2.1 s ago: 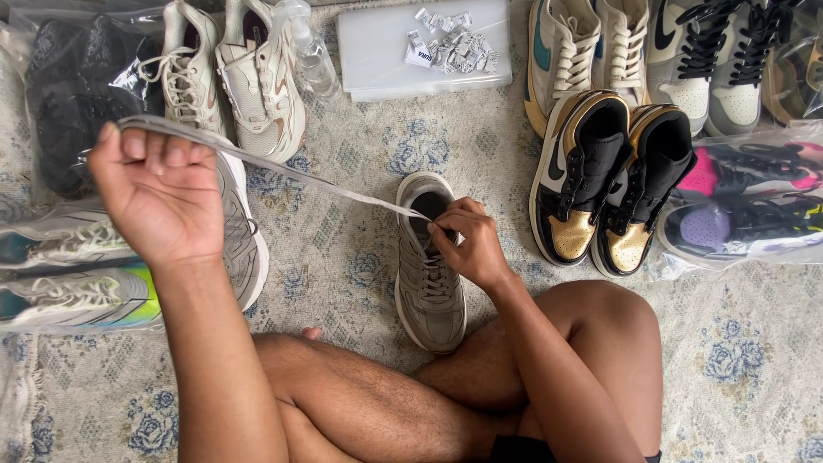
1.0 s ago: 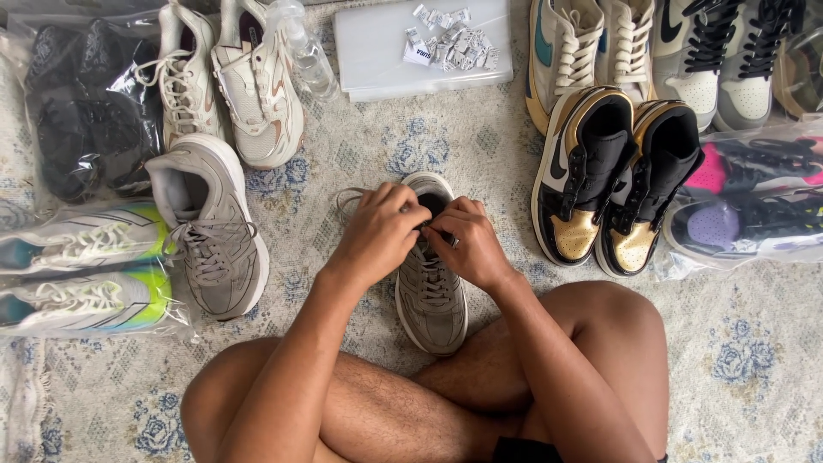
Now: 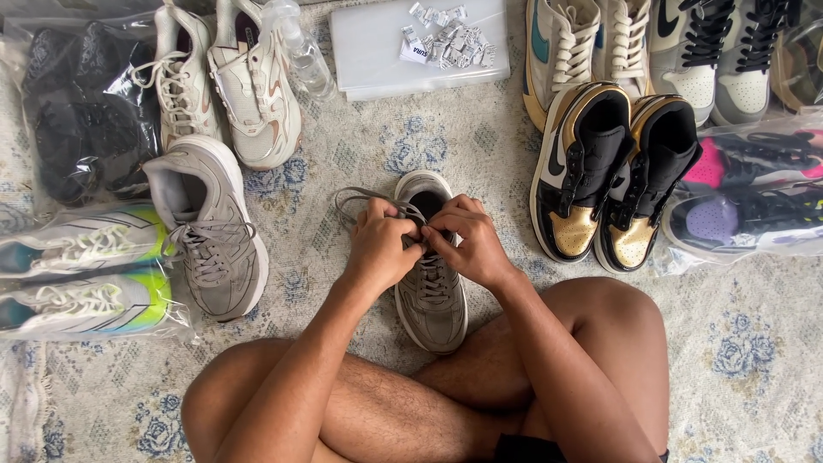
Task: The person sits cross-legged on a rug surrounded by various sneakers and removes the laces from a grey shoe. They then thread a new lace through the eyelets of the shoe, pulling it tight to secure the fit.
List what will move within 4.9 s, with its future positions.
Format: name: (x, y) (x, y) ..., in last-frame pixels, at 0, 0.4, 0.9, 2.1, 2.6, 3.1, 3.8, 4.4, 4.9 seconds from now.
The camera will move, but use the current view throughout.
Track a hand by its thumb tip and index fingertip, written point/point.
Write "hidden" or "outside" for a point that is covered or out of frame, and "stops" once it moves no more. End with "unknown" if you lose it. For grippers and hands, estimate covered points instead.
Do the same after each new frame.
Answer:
grey shoelace: (424, 244) (425, 246) (427, 247) (430, 256) stops
left hand: (420, 247)/(411, 241) (423, 246)/(413, 244) (425, 236)/(418, 236) (351, 165)/(354, 168) (288, 149)/(288, 160) (216, 136)/(219, 143) (257, 138)/(259, 146) (312, 156)/(304, 155) (372, 200)/(347, 169)
right hand: (427, 230)/(431, 237) (434, 247)/(434, 219) (433, 238)/(439, 239) (520, 182)/(507, 202) (539, 164)/(526, 187) (552, 154)/(539, 165) (534, 163)/(521, 172) (528, 161)/(518, 166) (483, 190)/(496, 186)

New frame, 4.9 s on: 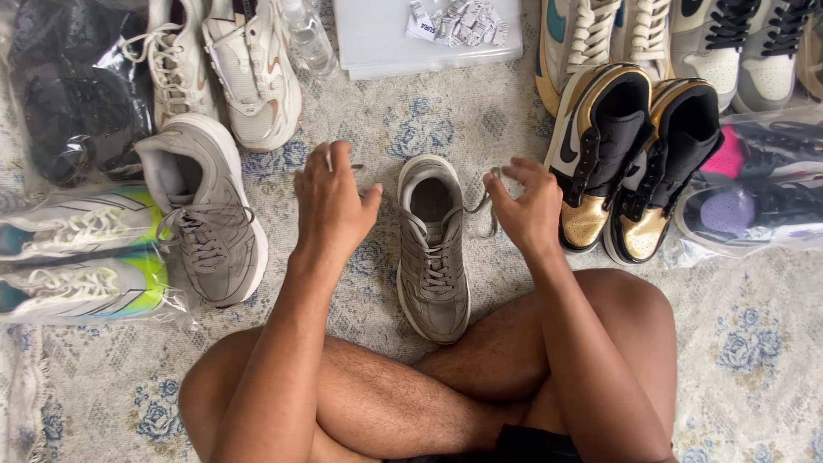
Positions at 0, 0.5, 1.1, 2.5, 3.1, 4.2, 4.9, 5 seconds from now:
left hand: (373, 185)/(346, 151) (428, 231)/(419, 224) (425, 224)/(403, 225) (400, 241)/(395, 254) (388, 222)/(387, 231) (374, 206)/(364, 221) stops
right hand: (488, 176)/(501, 171) (434, 226)/(446, 209) (439, 222)/(458, 213) (435, 214)/(448, 228) (459, 190)/(458, 214) (481, 176)/(481, 201) (476, 242)/(493, 265) (473, 290)/(489, 313)

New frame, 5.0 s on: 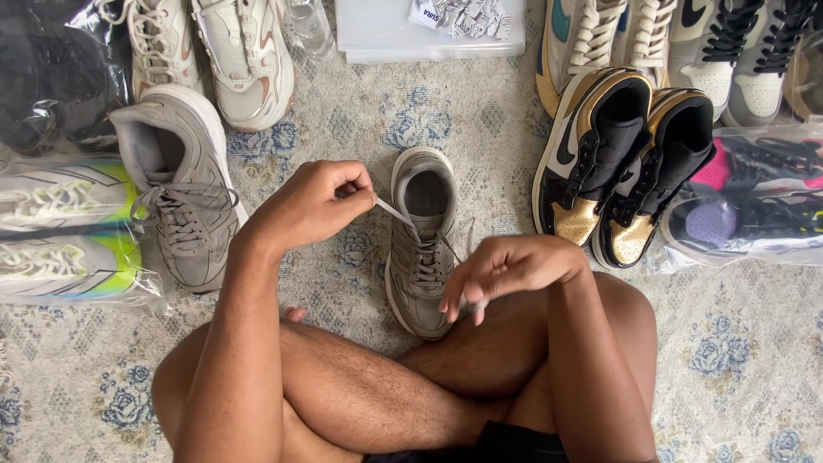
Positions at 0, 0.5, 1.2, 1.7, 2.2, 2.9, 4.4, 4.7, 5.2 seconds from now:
left hand: (370, 196)/(358, 214) (381, 190)/(374, 202) (372, 187)/(377, 199) (399, 214)/(404, 221) (389, 272)/(392, 276) (427, 246)/(437, 246) (372, 276)/(380, 269) (371, 275)/(384, 270) (366, 278)/(370, 274)
right hand: (467, 294)/(483, 319) (461, 318)/(470, 328) (439, 238)/(458, 243) (414, 241)/(428, 216) (433, 244)/(425, 238) (454, 233)/(449, 229) (589, 164)/(567, 173) (600, 165)/(579, 168) (583, 153)/(566, 160)

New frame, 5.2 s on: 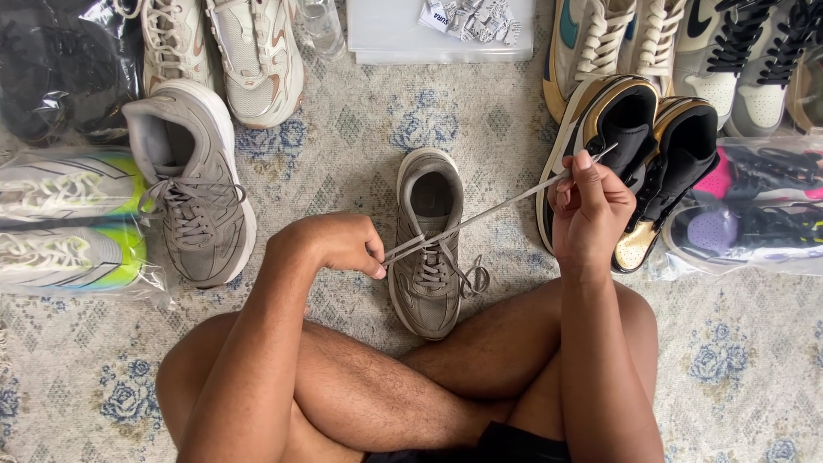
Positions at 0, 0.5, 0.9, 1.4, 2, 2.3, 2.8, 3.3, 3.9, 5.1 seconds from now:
grey shoelace: (433, 242) (434, 238) (434, 240) (442, 245) (443, 251) (444, 253) (449, 261) (448, 255) stops
left hand: (372, 277)/(376, 273) (369, 277)/(376, 266) (385, 233)/(382, 222) (452, 214)/(456, 223) (448, 226)/(445, 235) (452, 233)/(447, 244) (435, 235)/(439, 230) (439, 233)/(439, 224) (438, 234)/(440, 219) (438, 233)/(445, 223)
right hand: (588, 158)/(571, 164) (594, 154)/(580, 157) (547, 165)/(555, 169) (481, 204)/(484, 203) (473, 230)/(481, 188) (460, 233)/(454, 230) (472, 234)/(479, 229) (474, 228)/(479, 226) (473, 232)/(477, 230) (463, 234)/(468, 223)

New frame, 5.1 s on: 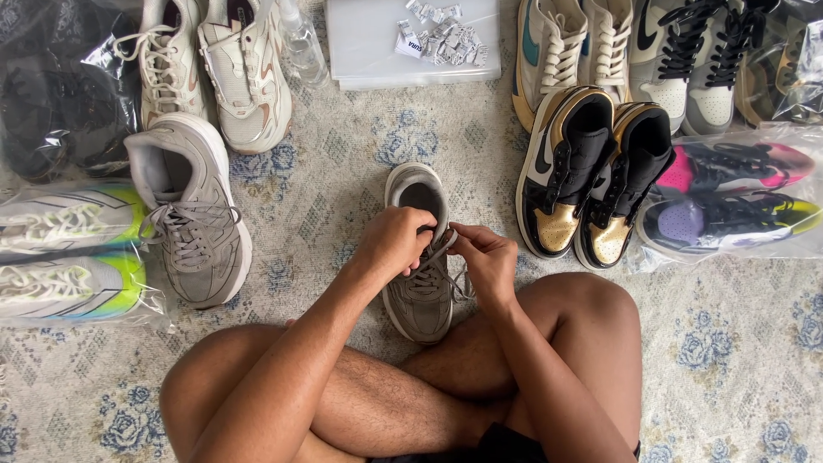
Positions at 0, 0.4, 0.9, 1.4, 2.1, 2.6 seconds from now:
grey shoelace: (432, 258) (428, 263) (425, 262) (420, 256) (416, 239) (409, 232)
left hand: (425, 236)/(432, 227) (424, 232)/(430, 229) (418, 222)/(406, 239) (405, 217)/(395, 230) (344, 209)/(340, 230) (272, 225)/(279, 218)
right hand: (448, 235)/(453, 225) (439, 239)/(444, 215) (438, 234)/(439, 218) (439, 236)/(439, 221) stops

